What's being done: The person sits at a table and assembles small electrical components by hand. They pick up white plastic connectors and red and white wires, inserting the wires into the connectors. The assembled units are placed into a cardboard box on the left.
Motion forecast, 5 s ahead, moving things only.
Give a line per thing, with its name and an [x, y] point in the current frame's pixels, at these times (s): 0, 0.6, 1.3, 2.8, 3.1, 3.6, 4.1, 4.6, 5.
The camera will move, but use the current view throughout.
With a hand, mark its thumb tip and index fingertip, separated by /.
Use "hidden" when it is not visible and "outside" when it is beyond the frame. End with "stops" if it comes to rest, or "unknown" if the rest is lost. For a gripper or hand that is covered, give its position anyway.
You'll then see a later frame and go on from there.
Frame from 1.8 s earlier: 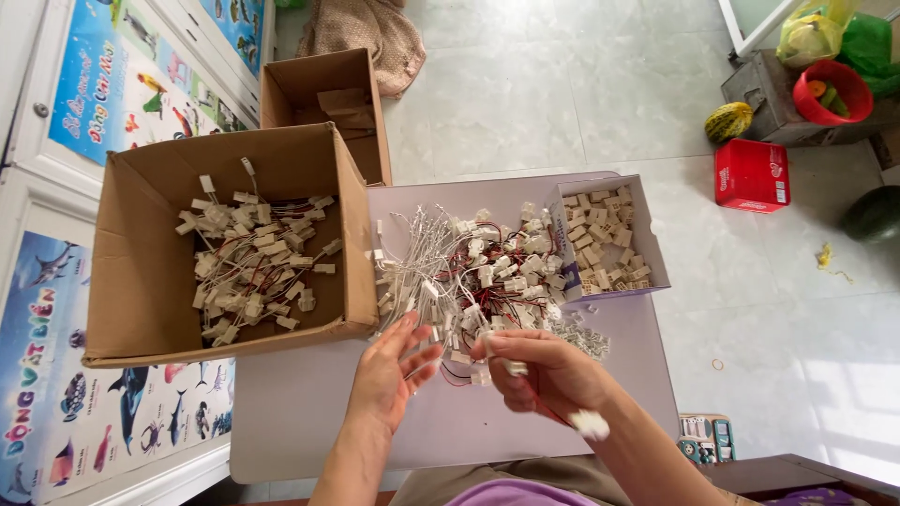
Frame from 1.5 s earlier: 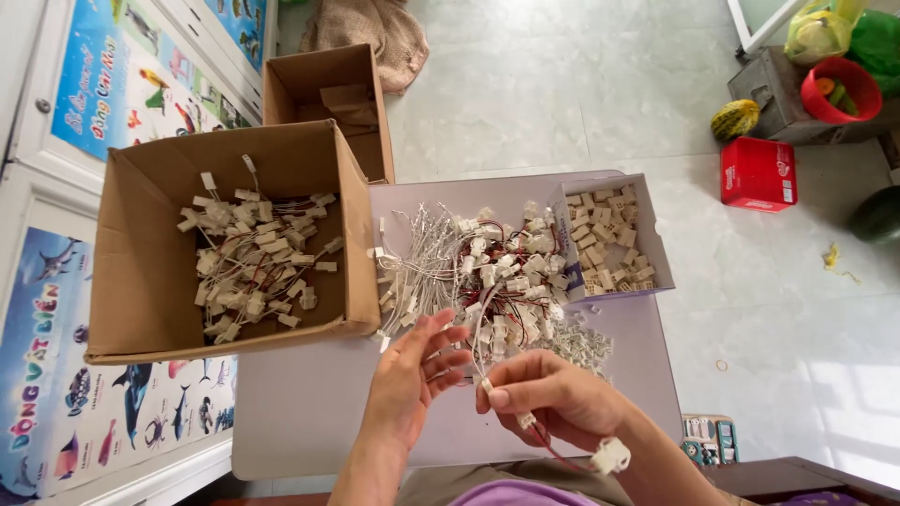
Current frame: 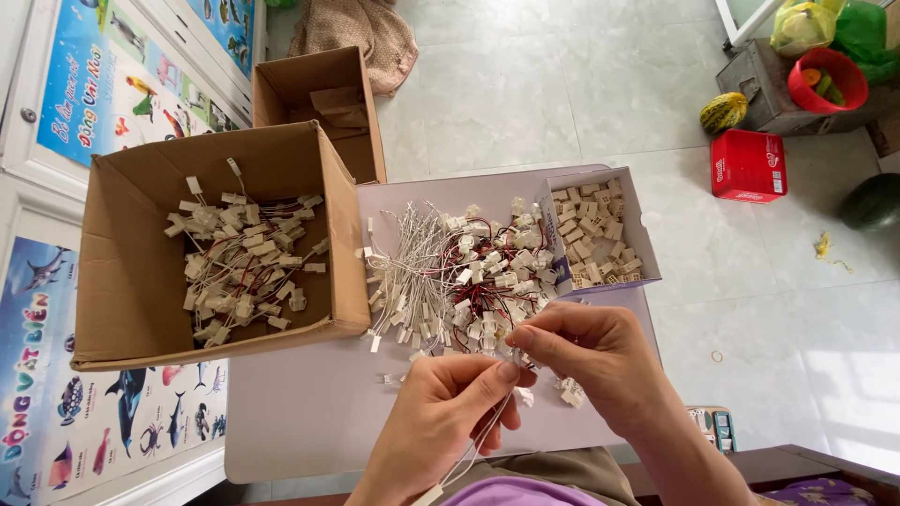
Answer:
red and black wire with white plug: [523, 392] [520, 410] [524, 411] [515, 389] [492, 397] [463, 419] [451, 400] [490, 416] [270, 236]
white wire with small white plug: [472, 450] [465, 443] [461, 463] [465, 385] [449, 405] [470, 400] [459, 383] [344, 302] [253, 239]
left hand: [507, 367]/[532, 386] [505, 384]/[511, 403] [513, 394]/[513, 419] [389, 393]/[387, 389] [392, 383]/[389, 375] [465, 358]/[469, 344] [476, 373]/[472, 349] [486, 372]/[480, 344] [257, 248]/[249, 235]
right hand: [528, 334]/[515, 341] [546, 323]/[531, 339] [544, 322]/[524, 349] [538, 332]/[525, 353] [511, 341]/[502, 362] [485, 360]/[472, 370] [499, 339]/[497, 341] [505, 335]/[511, 351] [572, 257]/[564, 254]

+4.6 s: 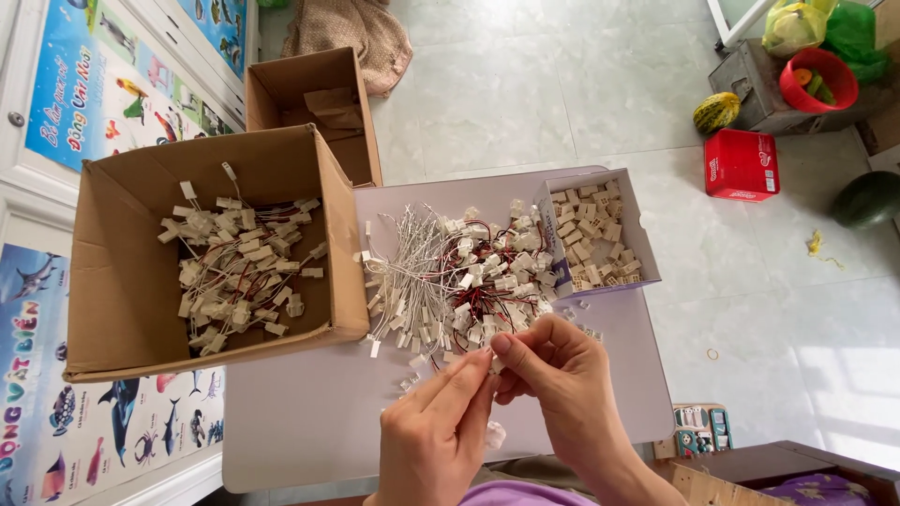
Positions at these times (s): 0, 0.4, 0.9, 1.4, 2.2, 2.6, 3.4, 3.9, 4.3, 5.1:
red and black wire with white plug: [492, 422] [265, 241] hidden hidden hidden hidden hidden hidden hidden hidden
white wire with small white plug: [342, 308] [248, 244] hidden hidden hidden hidden hidden hidden hidden hidden
red and black wire with white plug: hidden hidden hidden hidden [486, 365] [487, 377] [479, 412] [473, 397] [466, 397] [457, 419]
handful of cream connector housings: hidden hidden hidden [587, 221] [603, 247] [555, 350] [532, 378] [526, 382] [525, 374] [530, 366]
left hand: [488, 378]/[481, 349] [252, 253]/[243, 240] [398, 309]/[392, 296] [530, 354]/[515, 325] [479, 333]/[497, 332] [500, 366]/[523, 380] [487, 361]/[514, 382] [472, 346]/[496, 362] [465, 347]/[491, 360] [470, 367]/[488, 394]
right hand: [506, 339]/[511, 355] [570, 258]/[562, 255] [560, 221]/[574, 202] [561, 216]/[573, 213] [602, 213]/[590, 213] [519, 328]/[502, 333] [518, 328]/[508, 356] [511, 329]/[493, 333] [510, 336]/[492, 327] [519, 330]/[481, 329]

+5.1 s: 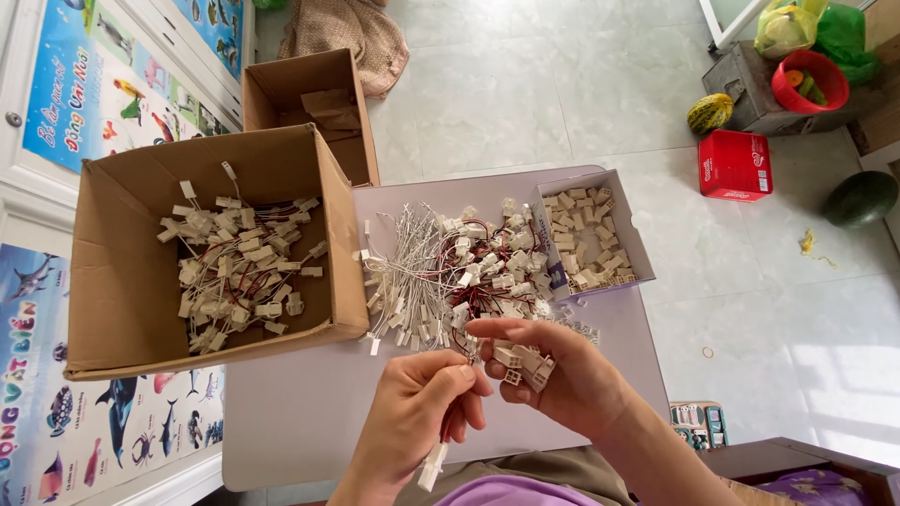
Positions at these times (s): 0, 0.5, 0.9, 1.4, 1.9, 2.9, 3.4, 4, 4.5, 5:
red and black wire with white plug: [451, 419] [453, 408] [437, 429] [484, 382] [445, 430] [451, 425] [473, 385] [459, 397] [464, 398] [468, 395]
handful of cream connector housings: [525, 365] [521, 387] [542, 388] [546, 376] [544, 367] [533, 376] [555, 380] [508, 384] [524, 401] [525, 395]
single cream connector housing: hidden [478, 352] [494, 363] [499, 350] [493, 359] [485, 367] [514, 364] [496, 373] [481, 379] [482, 372]
left hand: [464, 367]/[483, 394] [460, 359]/[484, 376] [461, 370]/[476, 399] [484, 388]/[488, 419] [472, 388]/[480, 417] [475, 378]/[487, 402] [382, 378]/[382, 376] [453, 374]/[448, 361] [468, 379]/[475, 362] [468, 373]/[472, 360]
right hand: [513, 330]/[476, 329] [496, 341]/[489, 354] [504, 350]/[488, 345] [516, 329]/[503, 326] [507, 347]/[486, 339] [495, 356]/[481, 352] [523, 349]/[510, 350] [463, 383]/[459, 381] [487, 368]/[474, 374] [489, 353]/[478, 352]

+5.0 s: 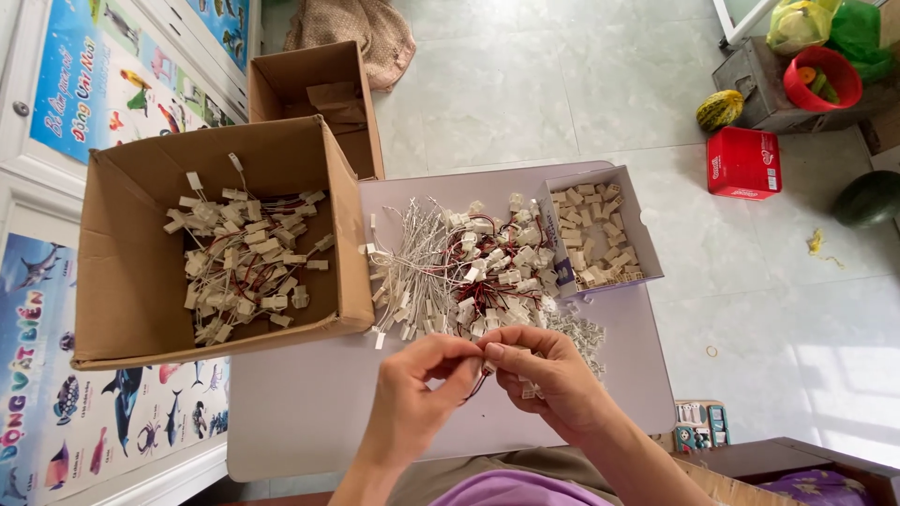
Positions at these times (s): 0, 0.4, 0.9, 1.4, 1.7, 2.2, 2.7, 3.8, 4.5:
red and black wire with white plug: [474, 388] [493, 395] [464, 405] [464, 409] [460, 391] [472, 380] hidden [465, 434] [464, 421]
handful of cream connector housings: [532, 389] [559, 379] [540, 388] [520, 398] [527, 392] [526, 392] [526, 395] hidden hidden
single cream connector housing: [488, 365] [522, 358] [481, 380] [482, 379] [490, 361] [489, 362] [487, 367] [477, 409] [489, 397]
white wire with small white plug: hidden hidden hidden hidden hidden hidden hidden [456, 357] [473, 344]
left hand: [475, 366]/[479, 353] [405, 381]/[399, 363] [449, 375]/[444, 360] [467, 371]/[468, 349] [480, 379]/[476, 352] [477, 377]/[474, 352] [481, 381]/[481, 353] [439, 324]/[446, 331] [386, 328]/[415, 330]
right hand: [496, 347]/[484, 346] [525, 341]/[516, 344] [477, 363]/[469, 370] [484, 357]/[475, 370] [495, 341]/[489, 346] [501, 342]/[502, 351] [498, 344]/[497, 356] [466, 391]/[466, 402] [484, 376]/[473, 382]

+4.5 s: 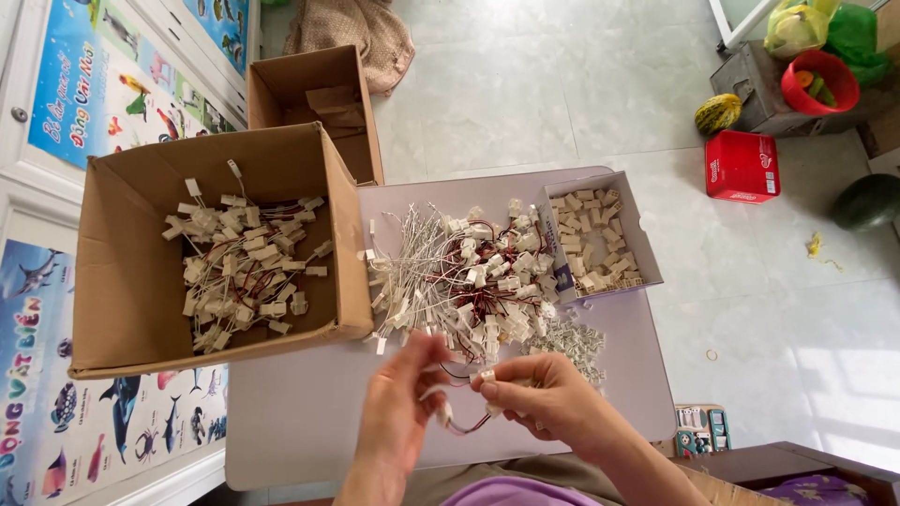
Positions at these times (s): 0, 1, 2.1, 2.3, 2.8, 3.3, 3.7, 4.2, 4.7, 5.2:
red and black wire with white plug: [467, 429] [494, 421] [499, 392] [499, 390] [491, 398] [484, 406] [478, 413] [482, 397] [503, 411] [498, 390]
handful of cream connector housings: hidden [562, 360] [573, 359] [571, 361] [560, 372] [549, 382] [567, 377] [576, 374] [569, 377] [563, 382]
single cream connector housing: [492, 405] [514, 379] [517, 369] [514, 371] [501, 383] [488, 389] [510, 384] [525, 389] [520, 390] [507, 376]
white wire with small white plug: [477, 351] [464, 417] [497, 397] [494, 394] [493, 393] [481, 410] [471, 424] [503, 419] [510, 420] [499, 392]
left hand: [389, 334]/[417, 336] [480, 374]/[489, 393] [490, 396]/[490, 419] [486, 401]/[488, 423] [490, 404]/[483, 424] [473, 399]/[478, 417] [465, 395]/[486, 418] [495, 432]/[488, 422] [494, 420]/[487, 417] [496, 398]/[485, 389]
right hand: [488, 383]/[477, 389] [518, 352]/[502, 355] [532, 351]/[515, 350] [526, 357]/[512, 352] [508, 368]/[496, 367] [495, 384]/[486, 382] [524, 366]/[509, 369] [550, 383]/[533, 376] [542, 381]/[522, 367] [522, 359]/[510, 361]

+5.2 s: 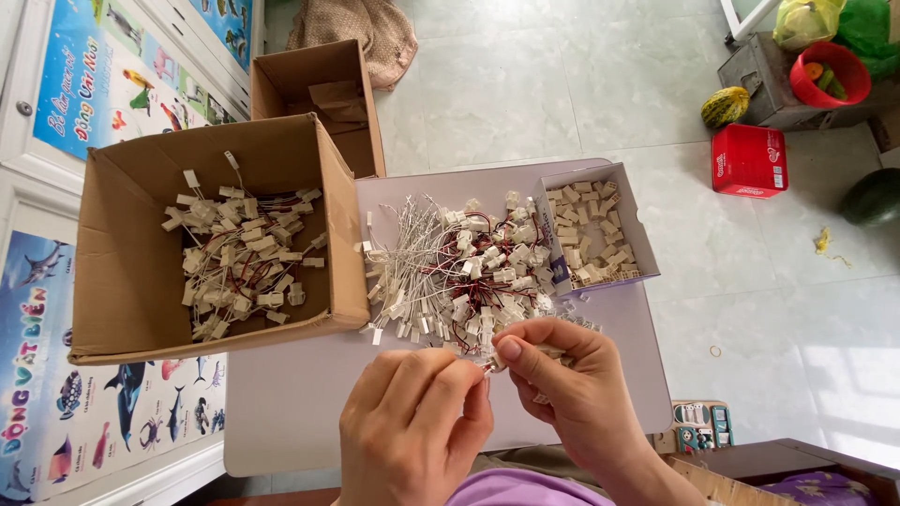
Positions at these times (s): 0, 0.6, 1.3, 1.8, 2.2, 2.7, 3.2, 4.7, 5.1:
red and black wire with white plug: [487, 372] [473, 381] [458, 390] [478, 377] [490, 370] [492, 363] [470, 359] hidden [446, 390]
handful of cream connector housings: [553, 365] [551, 366] [541, 364] [551, 364] [557, 364] [540, 352] [523, 341] hidden [479, 408]
single cream connector housing: [498, 360] [484, 361] [481, 366] [484, 366] [512, 345] [508, 345] [491, 348] hidden hidden
white wire with small white plug: [488, 374] [447, 412] [448, 405] [453, 417] [481, 390] [476, 381] [457, 369] hidden hidden
left hand: [483, 378]/[471, 369] [476, 379]/[468, 369] [477, 382]/[469, 372] [465, 377]/[458, 364] [423, 364]/[414, 352] [413, 350]/[412, 349] [452, 347]/[458, 331] [437, 374]/[430, 373] [444, 356]/[454, 359]
right hand: [512, 344]/[501, 346] [499, 349]/[489, 346] [494, 351]/[483, 357] [493, 345]/[485, 356] [518, 329]/[510, 342] [506, 328]/[501, 341] [494, 336]/[488, 343] [477, 386]/[484, 367] [453, 419]/[462, 402]

